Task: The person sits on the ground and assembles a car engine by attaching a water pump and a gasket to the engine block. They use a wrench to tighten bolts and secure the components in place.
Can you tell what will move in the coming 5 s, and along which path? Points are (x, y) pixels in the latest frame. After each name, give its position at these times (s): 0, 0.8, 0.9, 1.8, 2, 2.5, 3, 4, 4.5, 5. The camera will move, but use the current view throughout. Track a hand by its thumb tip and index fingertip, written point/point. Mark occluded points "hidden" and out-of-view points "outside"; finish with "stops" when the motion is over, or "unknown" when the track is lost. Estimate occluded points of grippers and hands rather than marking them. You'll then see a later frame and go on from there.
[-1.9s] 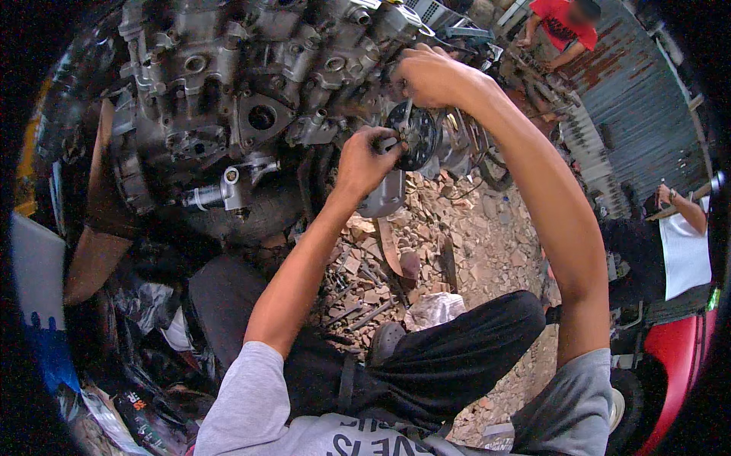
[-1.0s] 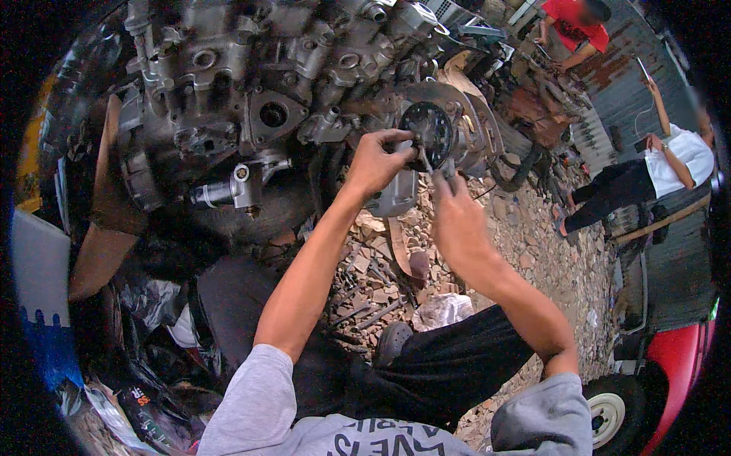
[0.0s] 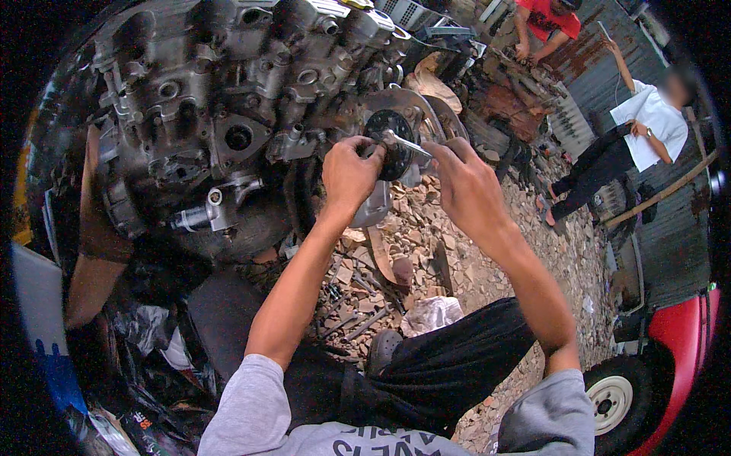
silver open-end wrench: (411, 145) (405, 142) (409, 131) (388, 124) (390, 117) (396, 125) (396, 144) (397, 127) (401, 127) (405, 127)
left hand: (383, 150)/(369, 145) (387, 159)/(378, 148) (388, 156)/(377, 147) (383, 163)/(373, 150) (383, 165)/(374, 150) (377, 163)/(367, 154) (372, 161)/(363, 155) (383, 158)/(372, 146) stops
right hand: (446, 174)/(431, 145) (431, 128)/(420, 118) (435, 117)/(425, 106) (389, 102)/(388, 94) (387, 101)/(387, 91) (416, 109)/(403, 100) (418, 149)/(412, 144) (421, 116)/(420, 107) (425, 153)/(422, 150) (432, 194)/(427, 176)

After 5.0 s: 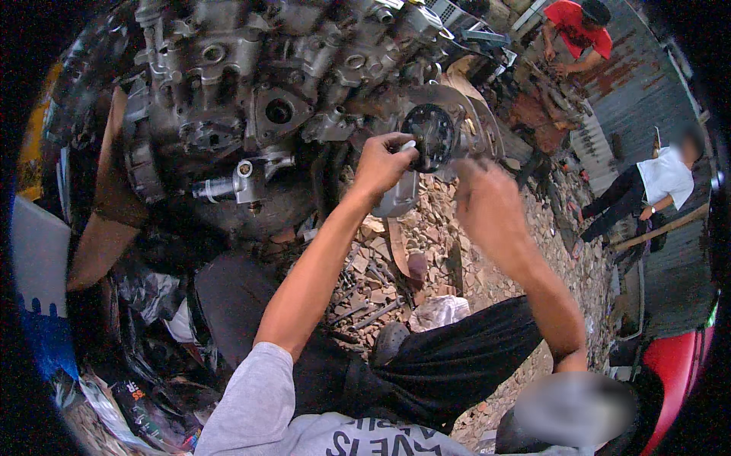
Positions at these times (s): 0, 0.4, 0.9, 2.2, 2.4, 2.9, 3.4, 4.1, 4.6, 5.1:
left hand: (417, 152)/(412, 141) (417, 146)/(412, 141) (412, 148)/(409, 143) (356, 327)/(343, 317) (343, 343)/(338, 335) (342, 332)/(336, 327) (336, 312)/(328, 302) (339, 278)/(332, 271) (344, 273)/(338, 267) (354, 276)/(348, 269)
right hand: (466, 189)/(463, 172) (478, 119)/(467, 105) (451, 100)/(445, 91) (427, 253)/(424, 248) (422, 252)/(418, 248) (423, 254)/(420, 250) (400, 248)/(396, 246) (435, 255)/(432, 254) (428, 268)/(426, 266) (405, 260)/(405, 258)

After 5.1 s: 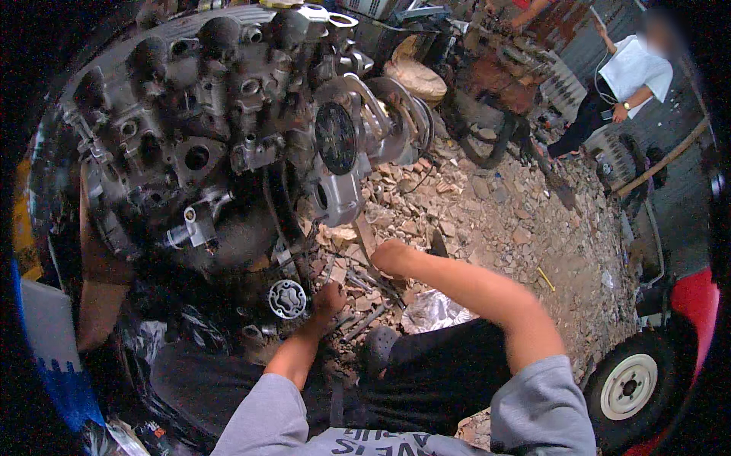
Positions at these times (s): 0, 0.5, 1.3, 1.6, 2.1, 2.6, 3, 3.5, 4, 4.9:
silver open-end wrench: hidden hidden (373, 143) (364, 137) (353, 140) (341, 131) (349, 153) (344, 166) (338, 150) (365, 133)
left hand: (345, 293)/(338, 288) (351, 297)/(347, 292) (335, 148)/(328, 144) (333, 144)/(327, 141) (330, 148)/(328, 136) (335, 150)/(328, 142) (328, 152)/(326, 142) (323, 153)/(327, 139) (311, 153)/(315, 138) (326, 155)/(323, 142)
right hand: (383, 267)/(384, 266) (390, 298)/(393, 296) (398, 154)/(405, 150) (388, 147)/(393, 144) (378, 144)/(386, 141) (360, 118)/(367, 105) (368, 164)/(383, 152) (348, 202)/(358, 177) (306, 185)/(311, 172) (392, 131)/(395, 122)

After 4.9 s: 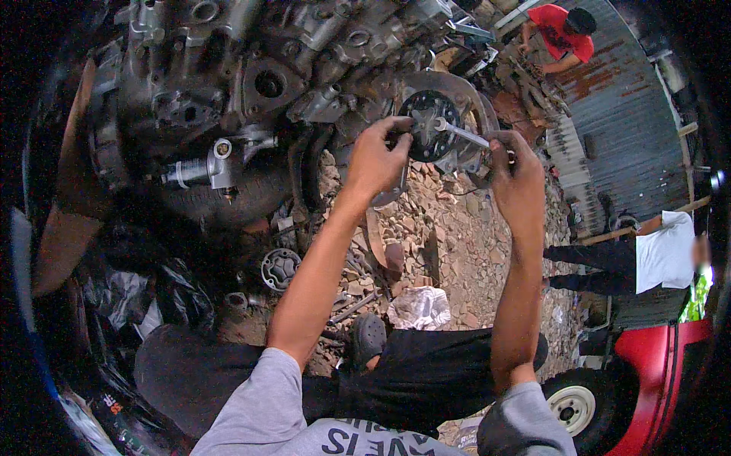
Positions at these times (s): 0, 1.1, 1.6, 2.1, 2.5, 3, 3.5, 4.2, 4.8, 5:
silver open-end wrench: (465, 135) (444, 131) (405, 166) (440, 171) (468, 146) (476, 132) (456, 126) (465, 123) (459, 131) (459, 132)
left hand: (407, 135)/(403, 121) (413, 149)/(408, 127) (410, 135)/(409, 123) (426, 126)/(413, 122) (419, 131)/(417, 118) (424, 130)/(412, 121) (420, 128)/(413, 119) (421, 129)/(409, 128) (421, 132)/(414, 123) (424, 135)/(417, 124)
right hand: (493, 144)/(494, 138) (468, 143)/(471, 134) (398, 191)/(418, 160) (446, 202)/(456, 174) (469, 180)/(483, 156) (491, 161)/(494, 144) (485, 145)/(483, 135) (496, 133)/(496, 121) (489, 135)/(488, 127) (490, 132)/(491, 124)

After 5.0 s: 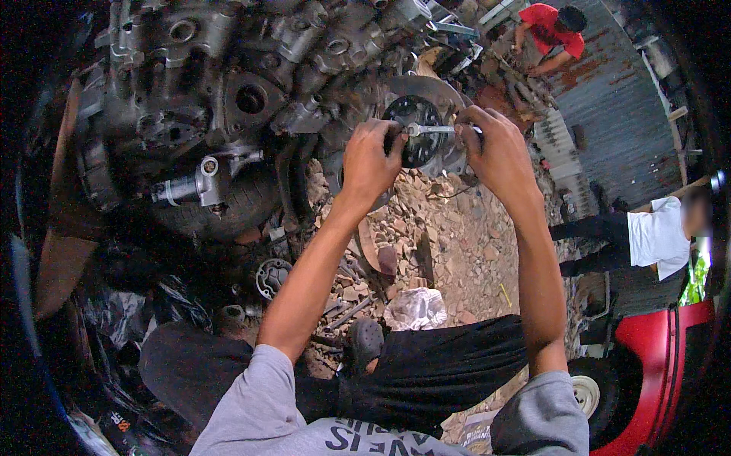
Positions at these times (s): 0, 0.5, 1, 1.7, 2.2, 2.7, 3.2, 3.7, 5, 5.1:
silver open-end wrench: (435, 130) (437, 119) (421, 113) (419, 150) (434, 215) hidden hidden hidden (342, 249) (351, 260)
left hand: (402, 137)/(394, 126) (410, 146)/(398, 134) (409, 146)/(389, 127) (400, 146)/(388, 133) (409, 131)/(396, 130) (401, 142)/(392, 125) (384, 159)/(383, 125) (398, 141)/(382, 114) (307, 237)/(298, 220) (301, 259)/(295, 238)
right hand: (466, 128)/(467, 119) (455, 100)/(455, 81) (428, 91)/(422, 53) (418, 180)/(426, 160) (433, 228)/(439, 210) (431, 254)/(427, 234) (415, 240)/(400, 222) (402, 237)/(393, 229) (355, 261)/(356, 252) (356, 270)/(360, 260)

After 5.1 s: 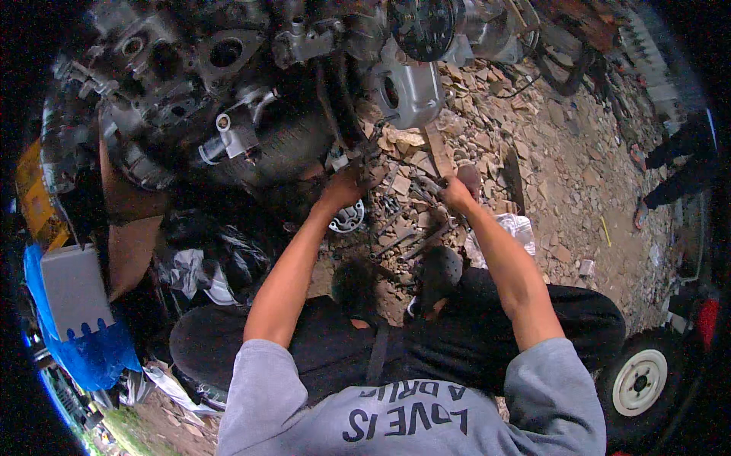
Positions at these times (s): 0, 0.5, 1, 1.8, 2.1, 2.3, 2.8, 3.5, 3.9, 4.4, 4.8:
silver open-end wrench: (427, 180) (427, 194) (426, 195) (426, 195) (426, 195) (426, 195) (426, 195) (426, 195) (426, 195) hidden hidden
round silver pump cover with two ports: (346, 213) (347, 210) (339, 212) (369, 186) (423, 182) (431, 175) (432, 143) (373, 142) (347, 165) (297, 163) (287, 158)
left hand: (366, 183)/(359, 162) (358, 231)/(356, 189) (353, 233)/(348, 187) (373, 185)/(370, 177) (409, 140)/(428, 150) (408, 124)/(435, 132) (385, 84)/(419, 112) (332, 104)/(353, 115) (306, 134)/(331, 138) (256, 146)/(285, 134) (245, 147)/(280, 130)
right hand: (437, 192)/(443, 181) (442, 206)/(444, 195) (411, 219)/(413, 204) (416, 187)/(414, 156) (469, 197)/(471, 162) (469, 193)/(473, 161) (445, 126)/(456, 116) (370, 124)/(393, 107) (434, 184)/(434, 175) (405, 208)/(404, 197) (405, 202)/(408, 197)

